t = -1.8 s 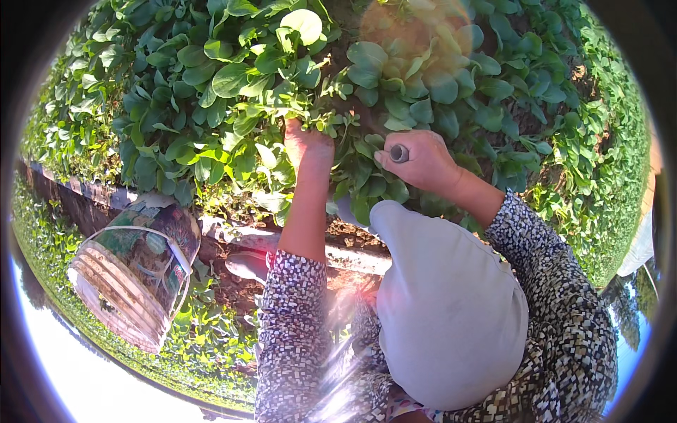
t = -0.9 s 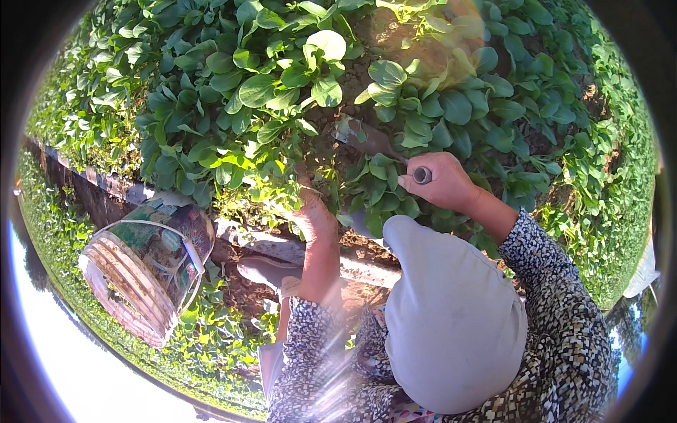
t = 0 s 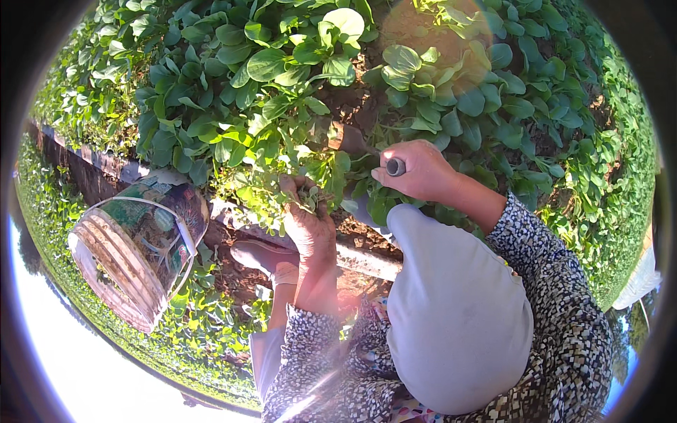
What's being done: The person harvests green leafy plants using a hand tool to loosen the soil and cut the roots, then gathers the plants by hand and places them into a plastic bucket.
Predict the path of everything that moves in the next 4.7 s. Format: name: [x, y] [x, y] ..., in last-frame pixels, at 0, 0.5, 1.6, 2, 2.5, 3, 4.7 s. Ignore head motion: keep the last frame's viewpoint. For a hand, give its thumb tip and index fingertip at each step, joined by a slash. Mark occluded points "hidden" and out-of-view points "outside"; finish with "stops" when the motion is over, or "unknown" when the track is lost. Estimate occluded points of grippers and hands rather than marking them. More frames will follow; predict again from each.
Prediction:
metal hand trowel: [376, 154] [360, 142] [333, 143] [346, 155] [344, 157] [348, 160] [341, 152]
bunch of small-leaved green weeds: [284, 178] [295, 166] [286, 94] [288, 95] [285, 93] [287, 97] [271, 106]
left hand: [286, 179]/[299, 175] [312, 155]/[317, 144] [293, 117]/[289, 118] [295, 113]/[290, 113] [295, 102]/[293, 102] [297, 109]/[291, 103] [288, 121]/[283, 117]
right hand: [378, 174]/[397, 172] [360, 159]/[380, 158] [325, 150]/[344, 149] [339, 163]/[359, 163] [338, 170]/[360, 169] [341, 171]/[361, 171] [333, 163]/[354, 163]

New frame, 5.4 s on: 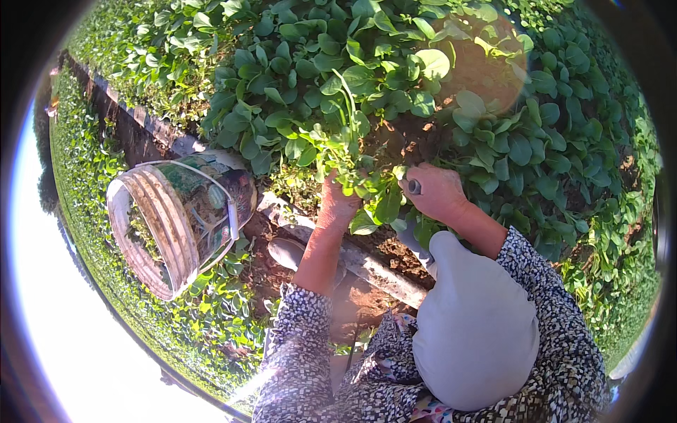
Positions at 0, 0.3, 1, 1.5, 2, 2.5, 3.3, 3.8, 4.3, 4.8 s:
metal hand trowel: [408, 177] [396, 178] [428, 157] [422, 154] [412, 156] [396, 144] [447, 166] [447, 165] [428, 184] [442, 209]
bunch of small-leaved green weeds: [341, 157] [111, 282] hidden hidden hidden hidden hidden hidden hidden hidden
bunch of leafy seedlings and weeds: hidden hidden hidden hidden hidden hidden [341, 144] [343, 147] [406, 178] [367, 138]
left hand: [350, 171]/[345, 163] [137, 270]/[120, 266] [367, 121]/[344, 108] [379, 110]/[363, 102] [321, 104]/[311, 107] [344, 122]/[335, 114] [350, 163]/[352, 162] [354, 175]/[352, 170] [413, 215]/[404, 196] [383, 155]/[366, 148]
right hand: [410, 186]/[415, 184] [393, 191]/[407, 190] [417, 176]/[435, 181] [415, 169]/[435, 172] [411, 177]/[431, 180] [396, 160]/[410, 160] [449, 186]/[464, 193] [444, 186]/[461, 190] [435, 204]/[453, 200] [447, 235]/[465, 235]

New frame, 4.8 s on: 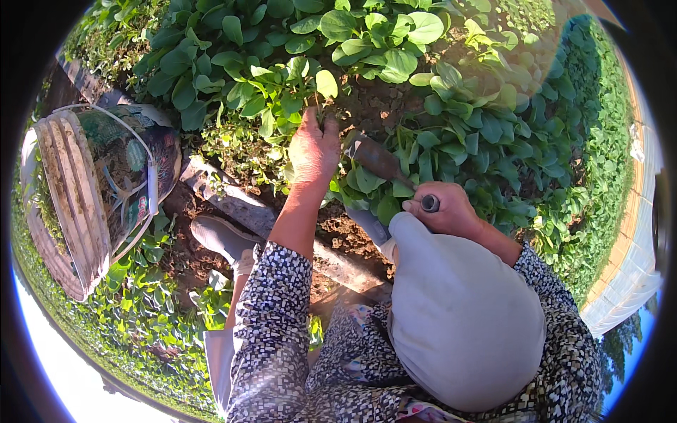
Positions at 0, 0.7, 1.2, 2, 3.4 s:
metal hand trowel: [402, 180] [368, 128] [424, 133] [432, 156] [401, 167]
bunch of leafy seedlings and weeds: [320, 97] [303, 96] [340, 108] [328, 117] [315, 133]
left hand: [337, 116]/[315, 108] [329, 114]/[320, 111] [356, 150]/[349, 143] [355, 133]/[346, 132] [341, 157]/[325, 149]
right hand: [409, 208]/[427, 208] [377, 150]/[392, 151] [425, 161]/[443, 165] [442, 188]/[458, 188] [406, 196]/[424, 197]

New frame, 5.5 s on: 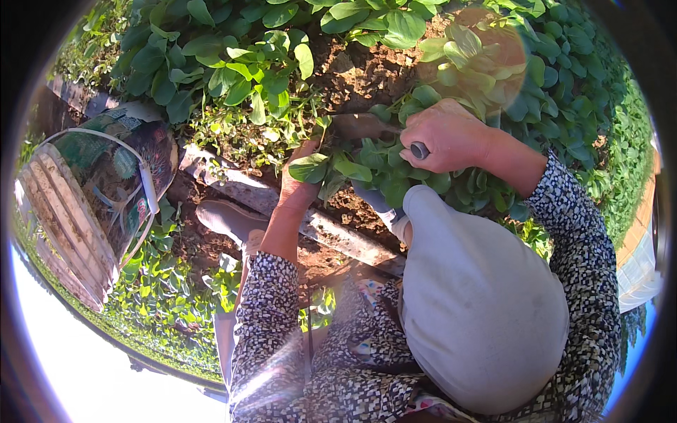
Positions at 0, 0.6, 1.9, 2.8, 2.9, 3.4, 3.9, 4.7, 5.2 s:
metal hand trowel: [389, 129] [410, 114] [355, 122] [366, 114] [361, 109] [367, 114] [349, 135] [325, 128] [317, 122]
bunch of leafy seedlings and weeds: [315, 146] [308, 130] [274, 104] [270, 85] [274, 83] [281, 102] [259, 188] [233, 111] [202, 142]
left hand: [327, 161]/[319, 141] [309, 132]/[296, 114] [300, 110]/[286, 103] [285, 75]/[279, 67] [287, 79]/[277, 67] [305, 112]/[296, 105] [271, 183]/[268, 173] [265, 109]/[251, 105] [232, 138]/[216, 129]
right hand: [412, 152]/[426, 151] [428, 149]/[448, 146] [373, 146]/[390, 142] [375, 141]/[392, 142] [373, 138]/[387, 140] [375, 141]/[390, 142] [371, 161]/[389, 155] [349, 150]/[355, 145] [323, 135]/[345, 132]

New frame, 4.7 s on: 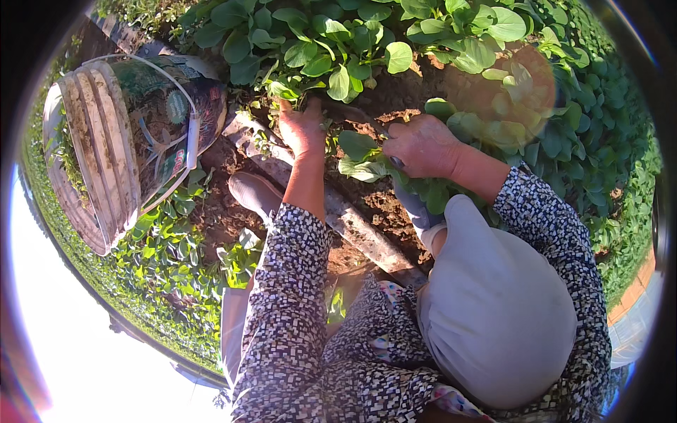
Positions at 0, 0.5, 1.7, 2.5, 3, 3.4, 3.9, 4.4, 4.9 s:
metal hand trowel: [377, 129] [376, 120] [388, 117] [353, 118] [375, 102] [364, 123] [401, 123] [387, 132] [375, 152]
bunch of leafy seedlings and weeds: [284, 95] [246, 119] [255, 93] [238, 103] [218, 109] [264, 108] [266, 137] [282, 149] [285, 151]
left hand: [317, 100]/[302, 93] [278, 121]/[262, 109] [278, 81]/[279, 86] [264, 108]/[255, 105] [221, 101]/[234, 95] [286, 121]/[268, 123] [285, 150]/[279, 139] [304, 156]/[294, 141] [298, 165]/[277, 149]
right hand: [396, 154]/[402, 151] [380, 133]/[400, 135] [391, 135]/[404, 137] [352, 127]/[360, 124] [381, 120]/[394, 116] [370, 137]/[384, 134] [420, 142]/[433, 138] [398, 147]/[413, 145] [391, 165]/[401, 160]

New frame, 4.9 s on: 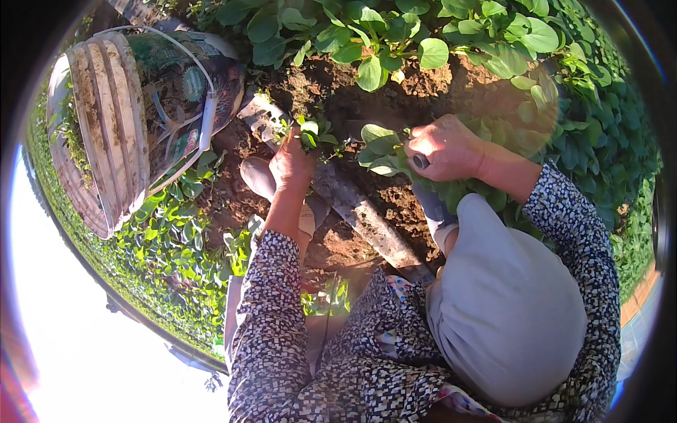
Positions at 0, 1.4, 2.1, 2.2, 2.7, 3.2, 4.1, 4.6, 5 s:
metal hand trowel: [402, 144] [420, 139] [434, 150] [440, 156] [449, 140] [486, 123] [621, 197] hidden hidden
bunch of leafy seedlings and weeds: [307, 133] [313, 113] [339, 131] [301, 125] [343, 136] [58, 264] hidden hidden hidden
left hand: [319, 149]/[298, 130] [318, 130]/[308, 108] [348, 153]/[335, 144] [330, 133]/[326, 125] [364, 145]/[357, 136] [33, 223]/[20, 204] [113, 337]/[93, 308] [151, 255]/[135, 231] [174, 215]/[165, 194]
right hand: [417, 159]/[427, 155] [434, 172]/[448, 169] [449, 182]/[462, 179] [465, 187]/[471, 185] [465, 175]/[479, 170] [493, 152]/[505, 159] [635, 216]/[628, 229] unknown

